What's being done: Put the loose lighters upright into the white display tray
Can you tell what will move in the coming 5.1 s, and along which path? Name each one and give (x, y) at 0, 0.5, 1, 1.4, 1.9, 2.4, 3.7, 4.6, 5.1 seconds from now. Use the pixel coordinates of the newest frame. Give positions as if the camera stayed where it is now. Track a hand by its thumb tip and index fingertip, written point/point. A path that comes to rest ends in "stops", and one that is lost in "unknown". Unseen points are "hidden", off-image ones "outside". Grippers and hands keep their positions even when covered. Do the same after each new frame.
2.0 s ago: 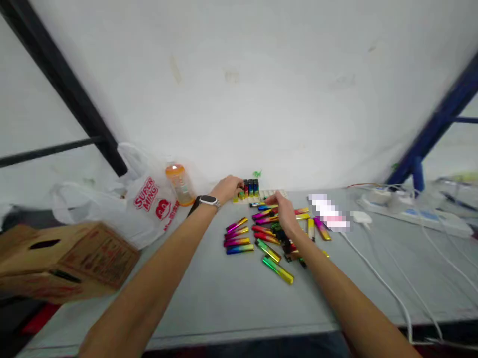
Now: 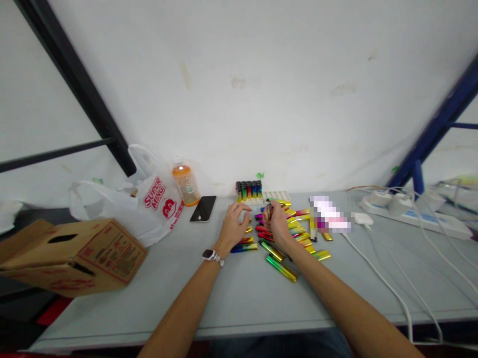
green-gold metallic lighter: (264, 208) (269, 212) (265, 209) (243, 190) stops
pink-gold metallic lighter: hidden hidden hidden (268, 214) (268, 214) (267, 213) (269, 212) (264, 207) (251, 190)
left hand: (247, 212)/(252, 212) (248, 212)/(253, 212) (262, 211)/(263, 202) (248, 187)/(250, 185) (245, 191)/(248, 190) (242, 191)/(246, 190) (251, 213)/(256, 213) (268, 209)/(269, 205) (252, 189)/(256, 188)

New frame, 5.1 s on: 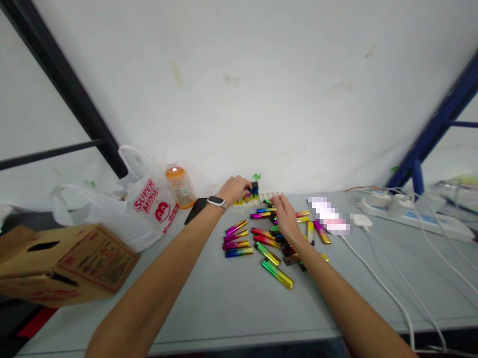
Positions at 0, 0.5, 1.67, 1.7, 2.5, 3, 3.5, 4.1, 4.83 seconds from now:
magenta-gold metallic lighter: (264, 210) (264, 210) (260, 207) (261, 209) (262, 210) (263, 211) (246, 194) stops
left hand: (248, 192)/(251, 190) (245, 191)/(249, 191) (244, 215)/(245, 217) (244, 215)/(246, 219) (249, 218)/(250, 220) (265, 209)/(265, 204) (248, 192)/(250, 190) stops
right hand: (276, 197)/(271, 203) (268, 201)/(266, 207) (260, 198)/(255, 211) (263, 196)/(256, 213) unknown

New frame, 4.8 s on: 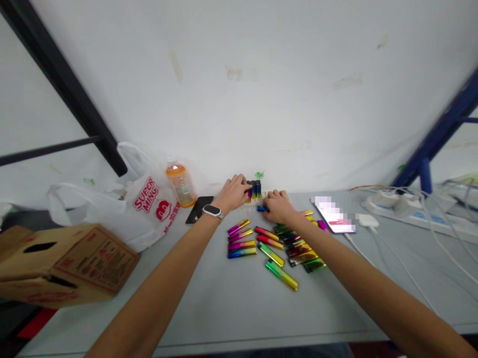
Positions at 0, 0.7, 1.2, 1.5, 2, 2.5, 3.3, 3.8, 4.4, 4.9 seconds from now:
blue-gold metallic lighter: (263, 209) (267, 202) (272, 207) (275, 211) (272, 210) (255, 190) (255, 192) stops
red-gold metallic lighter: (266, 233) (266, 233) (266, 233) (266, 233) (266, 233) (266, 233) (266, 233) (266, 233) (271, 209) (275, 212)
left hand: (248, 193)/(253, 189) (245, 211)/(248, 212) (252, 221)/(253, 222) (253, 221)/(253, 222) (262, 214)/(262, 206) (262, 189)/(263, 187) (258, 189)/(260, 188) (257, 190)/(258, 188) (258, 192)/(258, 187) (256, 212)/(258, 217)
right hand: (266, 211)/(265, 206) (262, 202)/(260, 203) unknown

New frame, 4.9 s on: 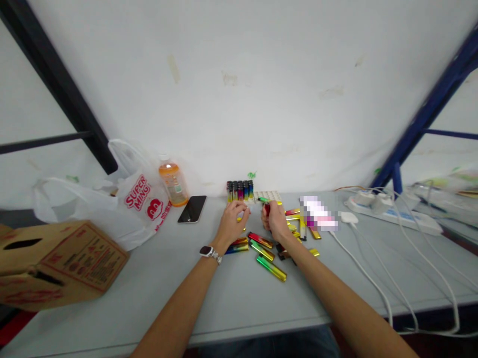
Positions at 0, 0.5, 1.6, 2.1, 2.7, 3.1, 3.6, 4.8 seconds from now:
red-gold metallic lighter: (267, 210) (266, 212) (248, 192) stops
red-gold metallic lighter: (260, 240) (260, 240) (260, 240) (260, 240) (260, 240) (257, 224) (264, 214) (266, 213)
left hand: (249, 210)/(250, 215) (249, 210)/(251, 215) (250, 191)/(252, 191) (248, 190)/(250, 189) (249, 195)/(252, 189) (249, 205)/(251, 202) (245, 212)/(247, 215) (254, 211)/(255, 210)
right hand: (267, 200)/(267, 214) (266, 199)/(266, 216) (264, 201)/(266, 212) (263, 203)/(265, 214) (257, 229)/(258, 227) (253, 228)/(257, 227) (264, 200)/(258, 199) (268, 198)/(262, 217)

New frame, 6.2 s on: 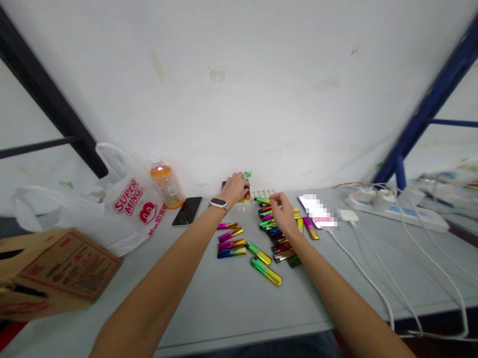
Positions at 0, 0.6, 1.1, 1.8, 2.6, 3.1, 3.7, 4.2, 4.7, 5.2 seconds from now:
green-gold metallic lighter: (263, 201) (259, 199) (255, 204) (261, 211) (257, 209) (248, 193) stops
magenta-gold metallic lighter: (228, 226) (228, 226) (228, 226) (228, 226) (228, 226) (228, 226) (228, 226) (228, 226) (227, 218) (259, 206)
left hand: (248, 190)/(249, 190) (240, 207)/(246, 205) (233, 210)/(238, 209) (243, 214)/(247, 213) (258, 200)/(261, 198) (251, 190)/(255, 190) (251, 191)/(254, 191) (223, 194)/(225, 189) (203, 208)/(225, 202) (248, 202)/(251, 209)
right hand: (272, 200)/(270, 200) (259, 202)/(259, 198) (253, 200)/(250, 203) (264, 195)/(259, 217) (264, 192)/(252, 208) (278, 191)/(270, 197) (277, 191)/(269, 200) (246, 217)/(246, 218) (231, 223)/(234, 221) (262, 192)/(258, 209)

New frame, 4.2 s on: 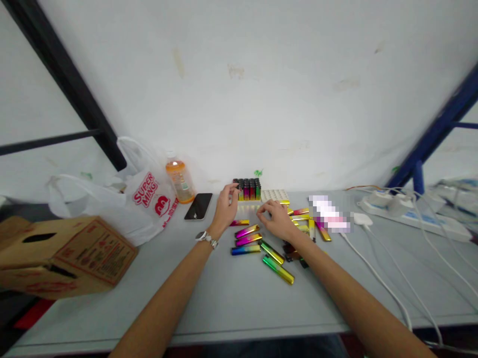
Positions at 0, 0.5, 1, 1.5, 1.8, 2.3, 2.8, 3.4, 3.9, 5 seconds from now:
magenta-gold metallic lighter: (240, 223) (241, 214) (278, 203) (285, 207) (286, 208) (284, 194) (265, 187) (261, 186) (263, 185) hidden
pink-gold metallic lighter: (246, 231) (246, 231) (246, 231) (249, 230) (251, 230) (254, 229) (255, 227) (251, 208) (251, 205) (247, 210)
left hand: (237, 191)/(239, 185) (217, 203)/(238, 199) (262, 200)/(264, 207) (269, 221)/(266, 226) (268, 227)/(267, 227) (258, 231)/(256, 228) (261, 231)/(258, 228) (258, 210)/(257, 212) (257, 204)/(253, 205) (252, 201)/(250, 208)
right hand: (259, 214)/(258, 216) (243, 219)/(246, 217) (277, 190)/(272, 207) (281, 196)/(281, 210) (283, 193)/(281, 209) (274, 193)/(274, 196) (266, 184)/(262, 180) (261, 182)/(259, 182) (264, 186)/(261, 177) (267, 200)/(262, 196)

